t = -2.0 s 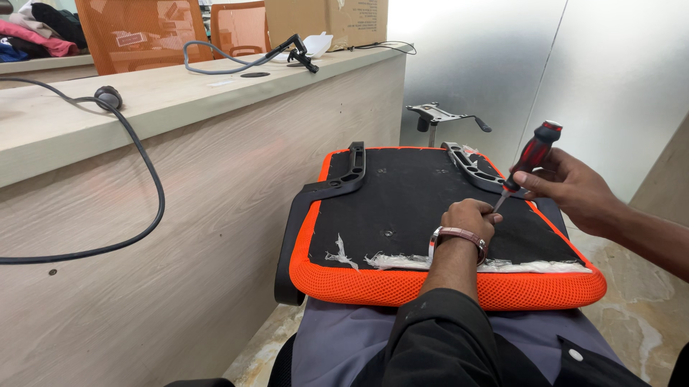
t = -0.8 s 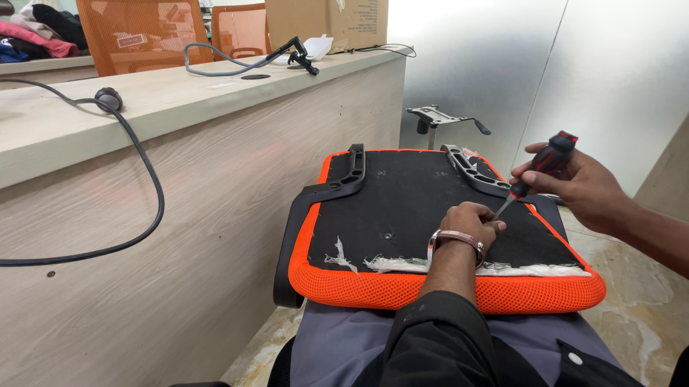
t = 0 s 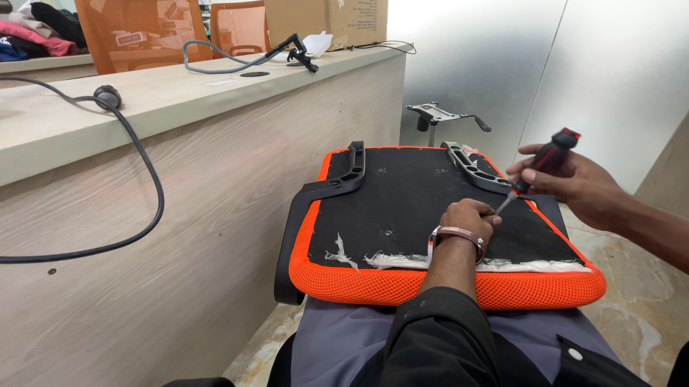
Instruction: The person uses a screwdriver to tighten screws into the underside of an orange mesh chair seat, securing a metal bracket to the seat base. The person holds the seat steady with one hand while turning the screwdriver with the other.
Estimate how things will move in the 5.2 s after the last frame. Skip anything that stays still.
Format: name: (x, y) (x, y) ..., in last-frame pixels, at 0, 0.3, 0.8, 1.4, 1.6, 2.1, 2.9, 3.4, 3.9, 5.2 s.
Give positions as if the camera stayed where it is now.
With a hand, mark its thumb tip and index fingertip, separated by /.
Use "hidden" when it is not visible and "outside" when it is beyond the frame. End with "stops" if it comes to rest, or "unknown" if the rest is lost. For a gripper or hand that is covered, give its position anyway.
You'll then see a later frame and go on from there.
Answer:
red and black screwdriver: (537, 169) (533, 167) (528, 166) (532, 167) (531, 167) (522, 163) (516, 162) (517, 164) (515, 162) (489, 158)
left hand: (501, 220)/(496, 216) (505, 225)/(493, 219) (503, 224)/(494, 220) (498, 221)/(496, 216) (498, 223)/(494, 217) (498, 223)/(494, 219) (496, 224)/(493, 221) (494, 224)/(492, 219) (496, 223)/(492, 218) (395, 222)/(405, 216)
right hand: (528, 172)/(523, 154) (527, 180)/(525, 161) (526, 178)/(522, 160) (523, 177)/(519, 149) (526, 178)/(517, 155) (517, 176)/(516, 159) (513, 177)/(506, 165) (513, 182)/(508, 164) (513, 180)/(506, 160) (488, 165)/(483, 149)

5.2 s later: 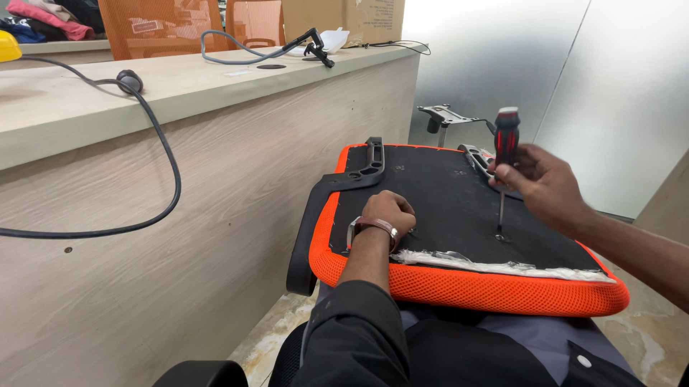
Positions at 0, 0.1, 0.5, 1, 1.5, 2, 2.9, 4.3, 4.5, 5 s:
red and black screwdriver: (504, 161) (496, 148) (451, 156) (452, 165) (445, 165) (433, 162) (434, 165) (455, 173) stops
left hand: (404, 221)/(415, 216) (403, 227)/(415, 223) (416, 231)/(424, 219) (406, 231)/(422, 221) (422, 220)/(423, 209) (419, 216)/(421, 212) (421, 221)/(417, 214) (424, 232)/(419, 224) stops
right hand: (503, 168)/(498, 152) (494, 157)/(490, 142) (449, 162)/(447, 151) (441, 172)/(445, 163) (432, 177)/(436, 170) (430, 181)/(431, 170) (433, 181)/(423, 171) (440, 181)/(430, 184) (438, 183)/(431, 186) (440, 185)/(435, 194)

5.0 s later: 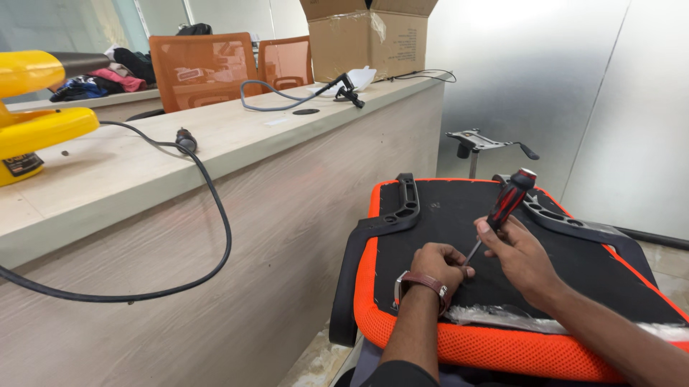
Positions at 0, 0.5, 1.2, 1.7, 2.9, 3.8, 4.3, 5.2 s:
red and black screwdriver: (500, 213) (497, 211) (472, 204) (469, 206) (480, 205) (471, 204) (475, 203) (481, 204)
left hand: (472, 274)/(465, 266) (468, 273)/(462, 265) (465, 273)/(463, 269) (470, 278)/(459, 265) (473, 272)/(456, 262) (466, 266)/(458, 256) (463, 259)/(460, 252) (465, 266)/(461, 254)
right hand: (481, 225)/(475, 232) (480, 227)/(473, 225) (471, 222)/(460, 202) (472, 222)/(460, 207) (471, 220)/(470, 206) (473, 214)/(463, 205) (473, 217)/(465, 204) (480, 221)/(473, 206)

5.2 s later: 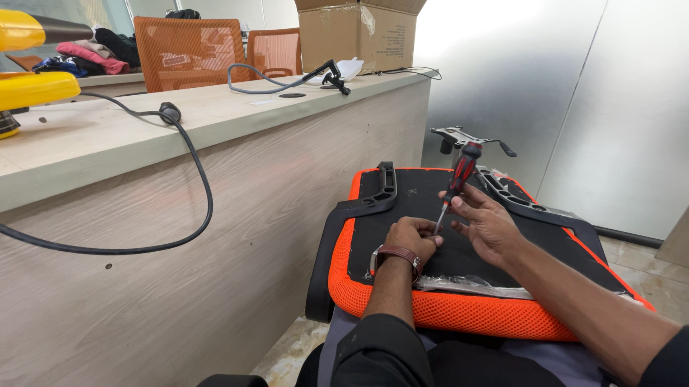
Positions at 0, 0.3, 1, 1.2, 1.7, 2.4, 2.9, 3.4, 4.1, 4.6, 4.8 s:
right hand: (455, 199)/(449, 186) (451, 195)/(446, 189) (443, 196)/(440, 184) (447, 199)/(437, 186) (451, 199)/(440, 192) (445, 203)/(442, 198) (437, 209)/(440, 197) (438, 217)/(437, 206) (437, 219)/(435, 201) (437, 220)/(435, 208) (437, 219)/(437, 201)

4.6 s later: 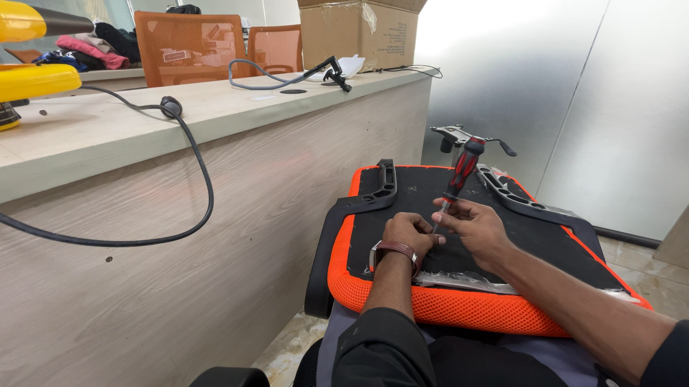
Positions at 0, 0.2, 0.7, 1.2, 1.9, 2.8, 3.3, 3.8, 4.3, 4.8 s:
right hand: (437, 218)/(435, 206) (437, 217)/(437, 199) (454, 192)/(454, 181) (455, 186)/(449, 180) (452, 191)/(444, 180) (454, 191)/(445, 188) (458, 188)/(447, 181) (459, 188)/(454, 182) (458, 189)/(451, 182) (456, 189)/(447, 183)

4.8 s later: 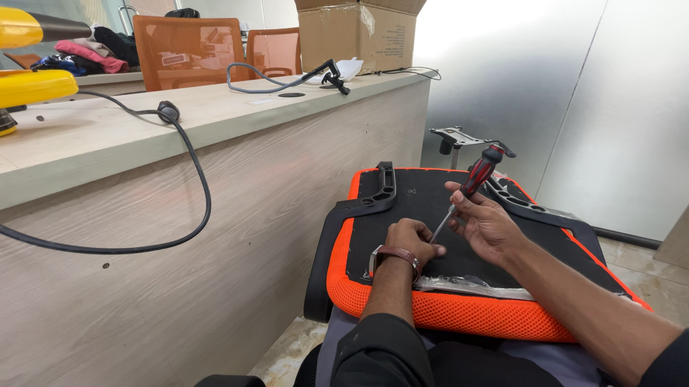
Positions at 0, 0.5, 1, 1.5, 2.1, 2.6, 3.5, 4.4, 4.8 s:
red and black screwdriver: (469, 187) (465, 182) (465, 181) (449, 178) (461, 181) (468, 184) (465, 180) (462, 183) (456, 177)
left hand: (444, 251)/(433, 244) (441, 238)/(437, 228) (439, 239)/(435, 229) (440, 239)/(438, 232) (440, 245)/(438, 233) (439, 247)/(435, 233) (441, 237)/(443, 227) (441, 240)/(437, 232) (438, 235)/(437, 232)
right hand: (456, 192)/(446, 186) (461, 186)/(443, 186) (459, 188)/(454, 181) (452, 195)/(441, 186) (461, 192)/(451, 185) (453, 195)/(451, 190) (460, 191)/(442, 191) (441, 215)/(443, 199) (453, 189)/(449, 182)

